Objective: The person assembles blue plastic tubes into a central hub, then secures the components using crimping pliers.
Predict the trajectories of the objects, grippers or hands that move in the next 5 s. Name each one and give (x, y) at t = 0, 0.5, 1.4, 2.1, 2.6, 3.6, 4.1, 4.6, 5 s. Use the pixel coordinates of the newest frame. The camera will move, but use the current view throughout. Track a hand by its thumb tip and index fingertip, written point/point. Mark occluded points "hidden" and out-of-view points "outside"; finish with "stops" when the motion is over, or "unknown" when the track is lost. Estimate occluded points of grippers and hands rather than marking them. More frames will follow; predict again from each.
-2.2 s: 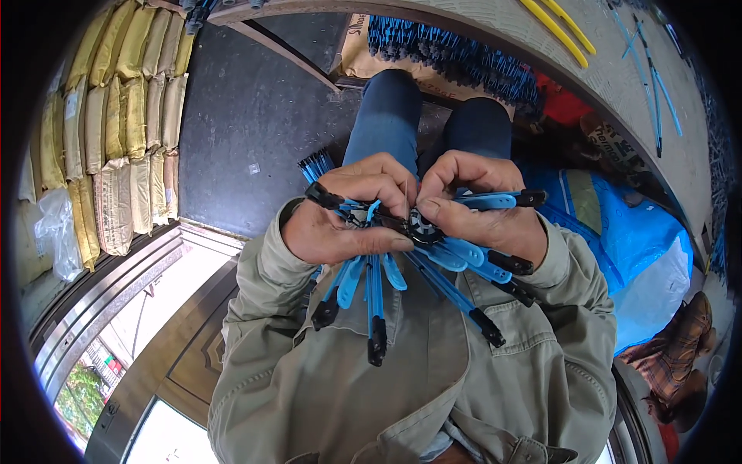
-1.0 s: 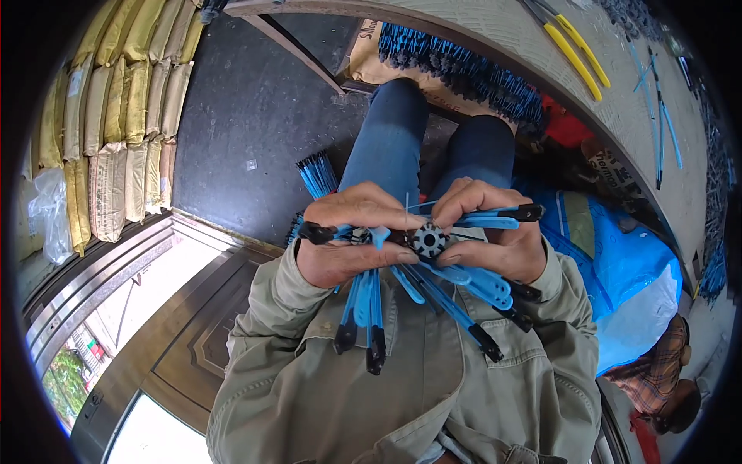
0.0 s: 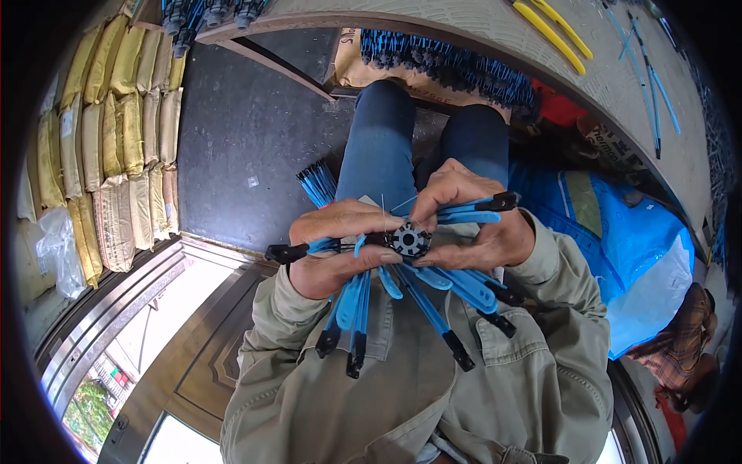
blue rib assembly with central hub: (408, 249) (412, 252) (406, 271) (385, 191) (398, 213) (363, 260) (374, 243) (388, 197) (366, 235)
yellow-handled pliers: (548, 24) (548, 24) (548, 24) (548, 24) (548, 24) (548, 24) (548, 24) outside (476, 216)
left hand: (392, 259)/(399, 225) (396, 256)/(396, 224) (387, 258)/(390, 240) (275, 240)/(253, 188) (384, 231)/(388, 184) (397, 277)/(381, 243) (401, 250)/(393, 226) (409, 211)/(396, 189) (406, 253)/(395, 215)
right hand: (422, 265)/(416, 217) (425, 268)/(421, 226) (427, 285)/(416, 251) (394, 211)/(403, 174) (396, 236)/(415, 198) (386, 265)/(386, 255) (396, 243)/(396, 230) (531, 21)/(551, 20) (507, 172)/(504, 151)

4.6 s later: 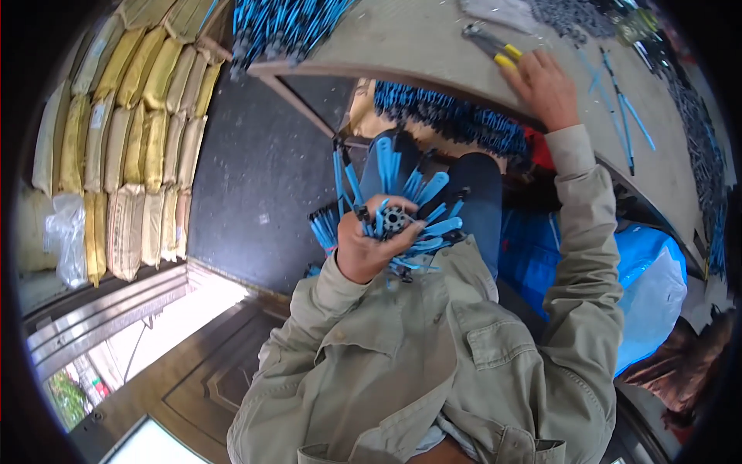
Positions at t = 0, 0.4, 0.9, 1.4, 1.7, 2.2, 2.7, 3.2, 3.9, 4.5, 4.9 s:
blue rib assembly with central hub: (395, 217) (377, 246) (379, 248) (383, 248) (386, 246) (395, 264) (433, 220) (414, 205) (395, 232) (376, 250) (375, 246)
yellow-handled pliers: (501, 51) (463, 210) (448, 219) (444, 221) (440, 223) (460, 262) (471, 259) (439, 248) (446, 249) (429, 228) (425, 220)
left hand: (412, 229)/(403, 210) (410, 262)/(402, 228) (414, 268)/(401, 230) (416, 265)/(401, 229) (416, 264)/(400, 228) (417, 297)/(419, 239) (431, 270)/(434, 221) (430, 259)/(431, 211) (409, 276)/(415, 220) (409, 276)/(399, 220) (406, 264)/(394, 210)
right hand: (510, 73)/(526, 70) (490, 191)/(486, 175) (463, 202)/(450, 192) (470, 206)/(454, 190) (460, 208)/(452, 193) (496, 293)/(495, 262) (500, 271)/(493, 217) (486, 252)/(469, 204) (500, 261)/(479, 234) (476, 240)/(457, 213) (468, 219)/(446, 197)

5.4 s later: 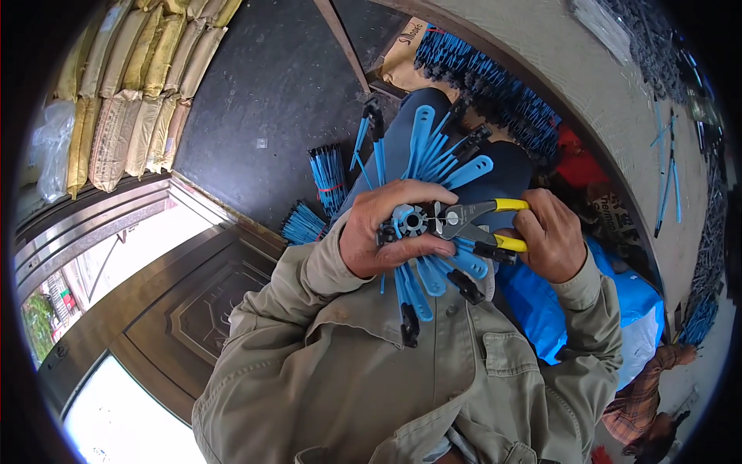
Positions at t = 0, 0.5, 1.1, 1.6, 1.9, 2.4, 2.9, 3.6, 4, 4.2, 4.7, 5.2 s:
blue rib assembly with central hub: (413, 220) (421, 229) (416, 177) (425, 102) (581, 22) outside outside stops
yellow-handled pliers: (478, 223) (517, 240) (487, 207) (622, 108) stops
left hand: (447, 256)/(453, 201) (435, 281)/(451, 227) (444, 222)/(441, 179) (403, 127)/(409, 89) unknown
right hand: (505, 235)/(519, 220) (547, 275)/(554, 252) (514, 244)/(520, 227) (573, 137)/(611, 96) (475, 102)/(547, 53) outside outside outside outside outside outside outside

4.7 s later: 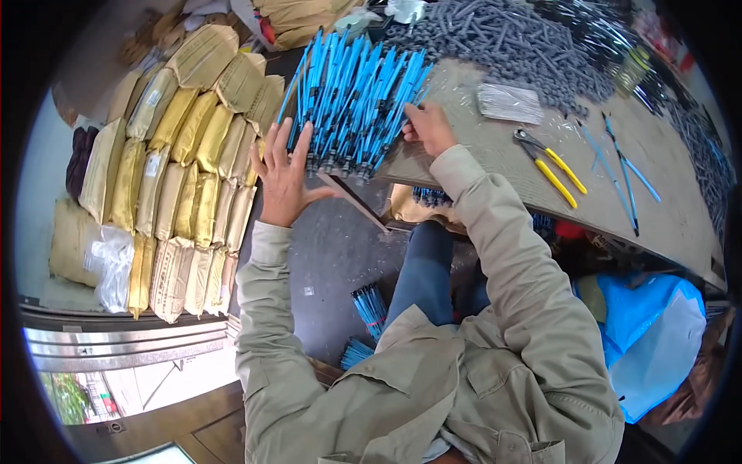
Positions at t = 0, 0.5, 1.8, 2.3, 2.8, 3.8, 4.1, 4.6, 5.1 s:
handful of loose blue ribs: hidden hidden (602, 321) (602, 321) (610, 330) (676, 189) (610, 139) stops
left hand: (338, 190)/(308, 125) (375, 231)/(320, 194) (582, 231)/(618, 221) (582, 235)/(618, 221) (586, 238)/(622, 225) (569, 263)/(602, 252) (500, 260)/(521, 234) (468, 306)/(474, 291) (497, 309)/(506, 298)
right hand: (401, 103)/(402, 116) (414, 108)/(433, 96) (589, 316)/(618, 306) (585, 318)/(606, 311) (597, 324)/(612, 321) (666, 195)/(678, 179) (600, 135)/(617, 129) (604, 148)/(609, 149) (616, 123)/(617, 116)

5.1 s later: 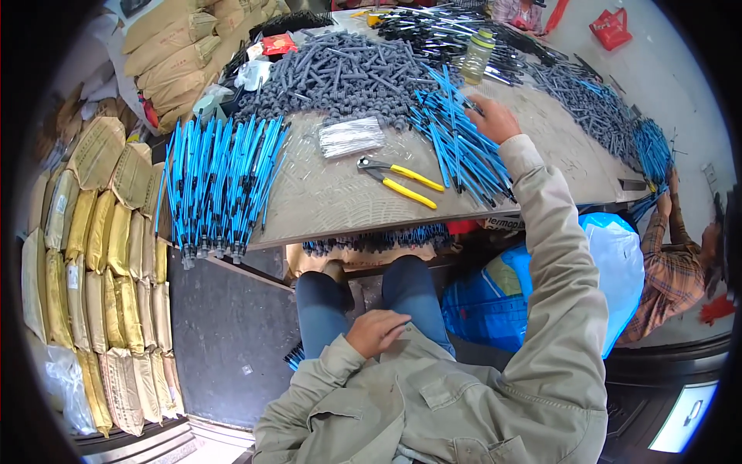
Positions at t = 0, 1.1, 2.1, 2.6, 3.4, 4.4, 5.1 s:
aligned bundle of blue ribs: hidden (446, 172) (337, 245) (348, 266) (293, 260) (319, 264) (381, 271)
blue folding rib with black joints: hidden hidden hidden (455, 154) (408, 202) (316, 248) hidden
blue folding rib with black joints: hidden hidden hidden hidden hidden (478, 140) (590, 166)
left hand: (402, 330)/(406, 317) (457, 204)/(455, 177) (320, 207)/(314, 197) (338, 226)/(351, 221) (268, 228)/(289, 221) (275, 234)/(281, 231) (381, 244)/(401, 251)
right hand: (464, 115)/(465, 108) (495, 108)/(499, 107) (424, 183)/(427, 182) (448, 132)/(442, 146) (432, 233)/(417, 258) (468, 139)/(474, 134) (593, 209)/(599, 198)

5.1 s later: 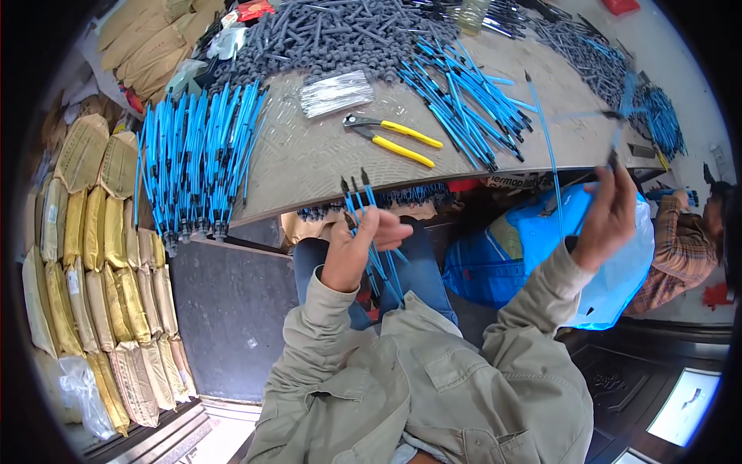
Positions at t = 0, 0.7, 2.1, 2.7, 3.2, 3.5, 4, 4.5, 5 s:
aligned bundle of blue ribs: (371, 241) (341, 213) (336, 214) (328, 236) (365, 224) (353, 199) (345, 228) (329, 204) (326, 227)
blue folding rib with black joints: (603, 128) (341, 187) hidden hidden hidden hidden hidden hidden hidden
blue folding rib with black joints: hidden (480, 102) (334, 191) hidden hidden hidden hidden hidden hidden
blue folding rib with black joints: hidden hidden hidden (478, 98) (529, 111) (405, 164) (354, 199) hidden hidden
blue folding rib with black joints: hidden hidden hidden hidden (435, 128) (435, 128) (429, 112) (362, 173) (325, 204)
left hand: (369, 212)/(392, 218) (314, 185)/(322, 177) (303, 175)/(312, 163) (314, 206)/(328, 197) (364, 186)/(376, 177) (350, 172)/(361, 159) (327, 194)/(334, 184) (326, 174)/(333, 163) (315, 199)/(313, 189)
right hand: (606, 175)/(613, 163) (470, 100)/(473, 93) (400, 246)/(394, 249) (474, 102)/(481, 98) (526, 156)/(531, 156) (445, 215)/(448, 211) (439, 127)/(451, 126) (410, 223)/(408, 216) (386, 255)/(384, 239)

